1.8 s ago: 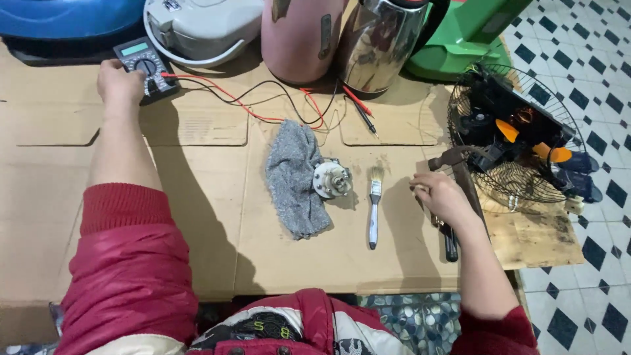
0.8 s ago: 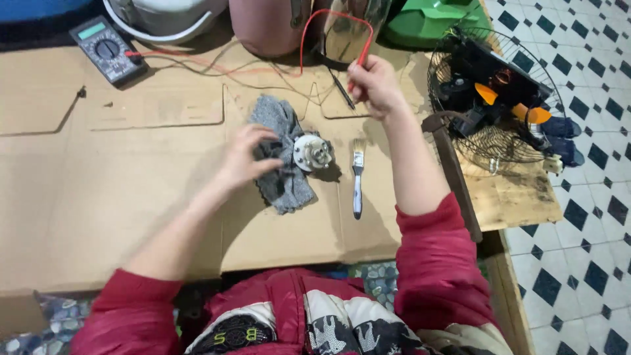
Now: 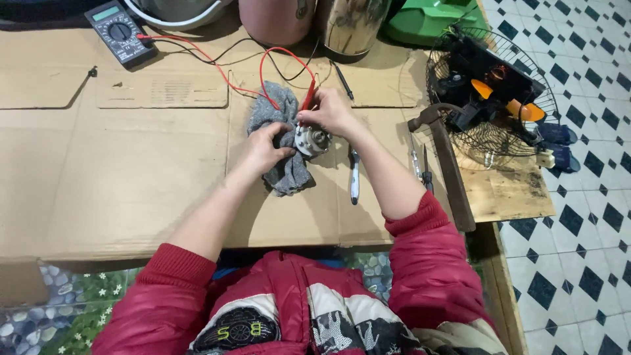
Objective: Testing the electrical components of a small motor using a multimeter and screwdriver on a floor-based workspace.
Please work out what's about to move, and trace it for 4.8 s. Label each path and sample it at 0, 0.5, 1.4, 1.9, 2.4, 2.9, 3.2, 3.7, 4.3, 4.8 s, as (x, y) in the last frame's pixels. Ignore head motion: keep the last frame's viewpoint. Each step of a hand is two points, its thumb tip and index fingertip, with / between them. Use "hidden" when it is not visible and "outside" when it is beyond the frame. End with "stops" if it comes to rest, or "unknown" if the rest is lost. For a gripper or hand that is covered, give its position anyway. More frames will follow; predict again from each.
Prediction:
red multimeter probe: (309, 99) (309, 107) (313, 106) (303, 119) (303, 123) (305, 120) (314, 103) (329, 98) (325, 96) (342, 96)
right hand: (300, 118)/(301, 108) (299, 129)/(300, 117) (304, 129)/(307, 124) (298, 140)/(301, 132) (300, 143)/(300, 137) (302, 142)/(303, 134) (304, 120)/(309, 112) (318, 115)/(320, 108) (311, 116)/(318, 108) (326, 111)/(328, 109)

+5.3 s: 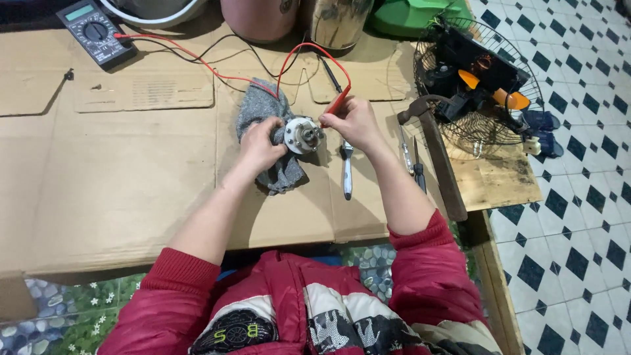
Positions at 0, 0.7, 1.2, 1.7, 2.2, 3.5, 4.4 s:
red multimeter probe: (336, 105) (335, 105) (343, 109) (353, 134) (350, 151) (340, 170) (305, 176)
right hand: (324, 119)/(326, 115) (321, 118)/(325, 114) (324, 120)/(327, 117) (330, 141)/(335, 135) (328, 152)/(333, 147) (324, 159)/(325, 159) (299, 158)/(299, 161)

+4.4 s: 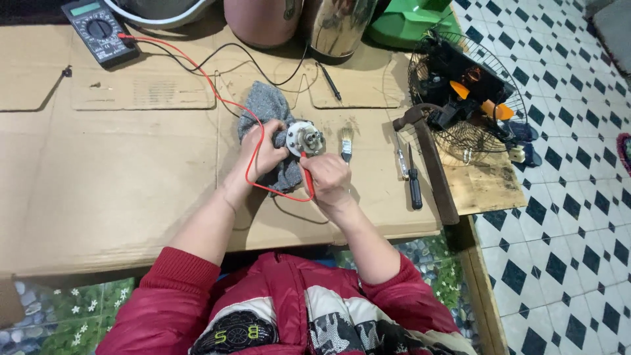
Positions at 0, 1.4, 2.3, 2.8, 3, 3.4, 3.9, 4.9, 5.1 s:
red multimeter probe: (308, 177) (304, 176) (304, 173) (301, 19) (316, 45) (314, 78) (314, 78) (314, 78) (321, 83)
black multimeter probe: (330, 82) (330, 82) (330, 82) (330, 82) (330, 82) (335, 88) (320, 90) (308, 98) (312, 96)
left hand: (285, 150)/(284, 130) (284, 151)/(284, 132) (285, 150)/(284, 132) (288, 150)/(286, 130) (288, 149)/(288, 131) (286, 154)/(286, 133) (284, 151)/(282, 130) (284, 152)/(281, 132) (290, 113)/(266, 97)
right hand: (301, 160)/(300, 164) (299, 161)/(298, 161) (301, 160)/(297, 159) (290, 23)/(299, 41) (320, 33)/(319, 41) (333, 92)/(333, 84) (310, 97)/(308, 88) (295, 107)/(299, 100) (296, 107)/(300, 101)

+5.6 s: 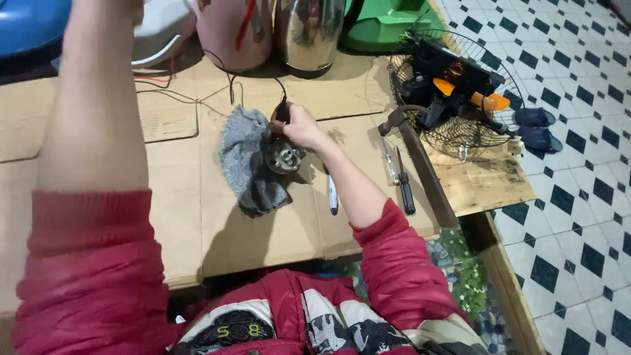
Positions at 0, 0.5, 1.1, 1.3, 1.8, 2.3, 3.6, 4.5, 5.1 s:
red multimeter probe: (246, 22) (292, 83) stops
black multimeter probe: (281, 111) (279, 110) (266, 123) (263, 127) (265, 128) (267, 125) (286, 162) (276, 204) (296, 202)
left hand: outside/(211, 6) (259, 27)/(253, 29) (263, 180)/(256, 152) (264, 178)/(257, 153) (265, 177)/(257, 152) (263, 174)/(259, 149) (262, 169)/(259, 149) stops
right hand: (272, 127)/(276, 122) (271, 126)/(276, 122) (265, 137)/(267, 130) (265, 143)/(265, 134) (265, 147)/(264, 138) (263, 145)/(264, 137) (275, 158)/(279, 155) (272, 189)/(275, 192) (288, 190)/(293, 190)

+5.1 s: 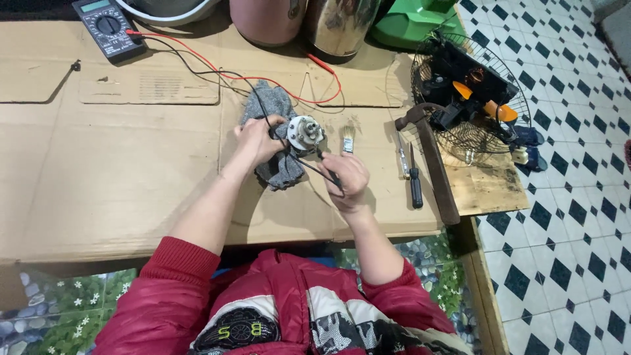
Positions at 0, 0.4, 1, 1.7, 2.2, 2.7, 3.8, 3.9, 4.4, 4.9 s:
black multimeter probe: (331, 173) (335, 169) (334, 168) (331, 172) (333, 172) (333, 172) (334, 182) (319, 176) (313, 179) (301, 172)
right hand: (317, 162)/(321, 164) (322, 162)/(327, 164) (321, 162)/(325, 163) (319, 164)/(322, 165) (320, 165)/(324, 165) (320, 163)/(325, 164) (318, 168)/(321, 169) (309, 172)/(312, 173) (300, 171)/(301, 172) (294, 166)/(294, 168)

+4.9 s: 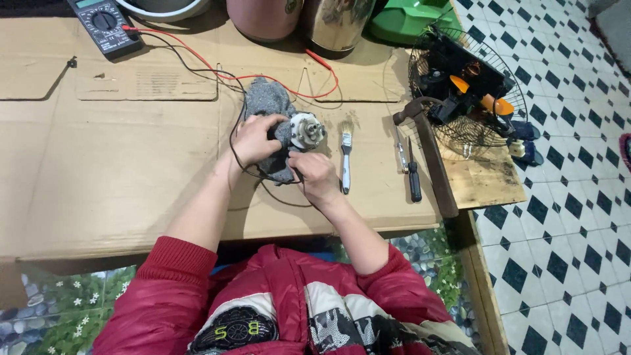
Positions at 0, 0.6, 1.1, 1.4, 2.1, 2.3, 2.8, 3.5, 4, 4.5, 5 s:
black multimeter probe: (296, 169) (351, 134) (347, 122) (342, 111) (327, 97) (324, 96) (321, 94) (322, 95) (317, 92) (306, 97) (307, 95)
right hand: (289, 162)/(290, 165) (339, 133)/(343, 134) (337, 122)/(339, 123) (333, 115)/(336, 114) (317, 101)/(321, 96) (313, 102)/(317, 96) (310, 103)/(313, 96) (309, 104)/(313, 96) (303, 103)/(308, 96) (295, 107)/(296, 100) (296, 105)/(298, 98)

